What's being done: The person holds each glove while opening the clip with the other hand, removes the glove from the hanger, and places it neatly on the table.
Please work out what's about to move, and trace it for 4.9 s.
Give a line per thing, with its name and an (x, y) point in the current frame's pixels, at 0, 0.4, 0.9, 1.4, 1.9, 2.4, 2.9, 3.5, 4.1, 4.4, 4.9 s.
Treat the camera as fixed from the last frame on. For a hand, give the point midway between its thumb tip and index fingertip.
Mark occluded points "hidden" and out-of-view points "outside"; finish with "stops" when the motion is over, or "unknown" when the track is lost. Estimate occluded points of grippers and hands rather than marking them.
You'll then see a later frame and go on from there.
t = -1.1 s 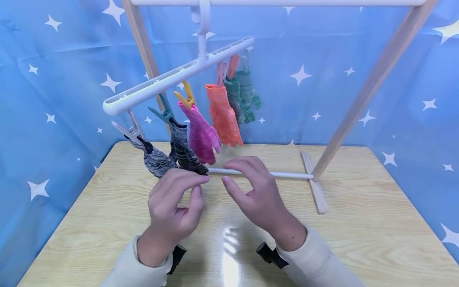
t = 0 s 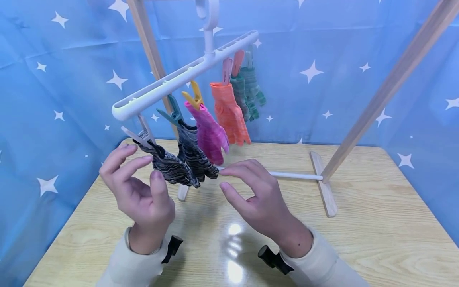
black and gray striped glove: (172, 167) (172, 167) (184, 172) (200, 179) (209, 189) (213, 189) (213, 190) (213, 194) (210, 198) stops
white plastic clip hanger: (206, 62) (206, 62) (206, 63) (209, 64) (210, 64) (210, 66) (206, 71) (211, 72) (209, 73) stops
left hand: (157, 164) (145, 145) (156, 146) (178, 156) (195, 160) (201, 157) (194, 147) (203, 143) (202, 147) (199, 147) (196, 141)
right hand: (226, 179) (223, 180) (223, 181) (229, 173) (227, 174) (227, 182) (227, 184) (227, 188) (220, 188) (221, 191) (221, 192)

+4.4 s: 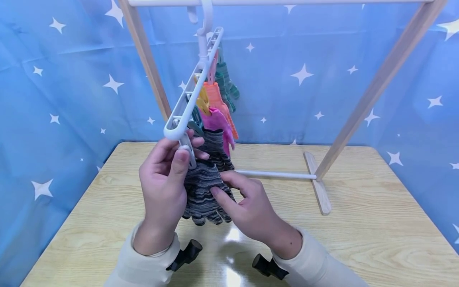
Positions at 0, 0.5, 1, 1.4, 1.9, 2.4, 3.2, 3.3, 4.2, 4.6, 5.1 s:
black and gray striped glove: (205, 191) (204, 192) (204, 192) (203, 192) (203, 193) (204, 193) (206, 194) (206, 195) (208, 199) (212, 198) (213, 197)
left hand: (195, 141) (192, 136) (190, 134) (189, 136) (185, 135) (185, 140) (184, 135) (183, 135) (183, 137) (181, 139) (179, 132)

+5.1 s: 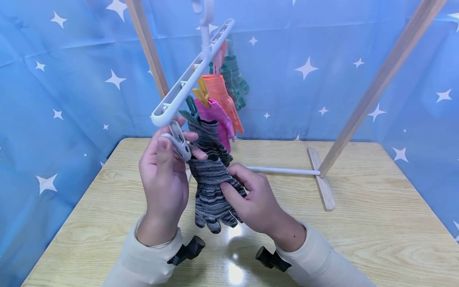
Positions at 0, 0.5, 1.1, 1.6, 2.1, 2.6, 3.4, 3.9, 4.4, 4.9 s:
black and gray striped glove: (215, 194) (215, 195) (215, 199) (220, 200) (236, 198) (247, 196) (256, 193) (266, 196) (278, 202) (281, 206)
left hand: (180, 128) (187, 129) (193, 130) (191, 130) (192, 128) (187, 130) (180, 131) (176, 129) (180, 131) (184, 131)
right hand: (226, 183) (225, 183) (221, 181) (225, 183) (245, 182) (255, 179) (266, 178) (280, 181) (291, 183) (297, 189)

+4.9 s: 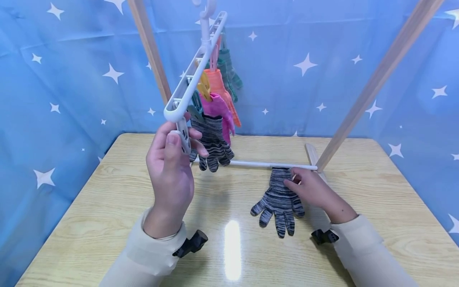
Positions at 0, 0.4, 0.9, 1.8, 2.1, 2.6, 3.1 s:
black and gray striped glove: (280, 200) (285, 201) (291, 199) (289, 200) (288, 201) (289, 199) (293, 197)
right hand: (296, 184) (299, 185) (305, 182) (293, 180) (288, 188) (291, 188) (294, 184)

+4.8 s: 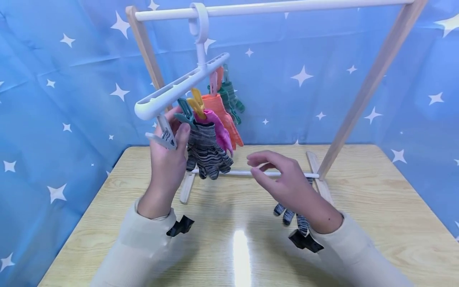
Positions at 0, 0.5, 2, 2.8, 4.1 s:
black and gray striped glove: (207, 151) (206, 152) (209, 161) (224, 180) (249, 204)
left hand: (190, 113) (190, 103) (198, 103) (190, 104) (177, 131)
right hand: (254, 165) (219, 144) (214, 150) (230, 170) (263, 191)

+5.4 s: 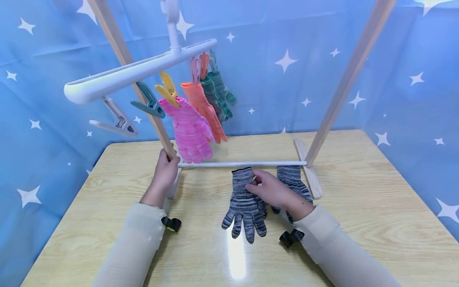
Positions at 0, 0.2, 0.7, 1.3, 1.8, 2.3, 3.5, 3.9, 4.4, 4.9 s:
black and gray striped glove: (245, 203) (245, 204) (246, 204) (243, 202) (243, 202) (242, 204) (241, 194) stops
right hand: (257, 186) (259, 186) (254, 185) (248, 188) (247, 194) (243, 201) stops

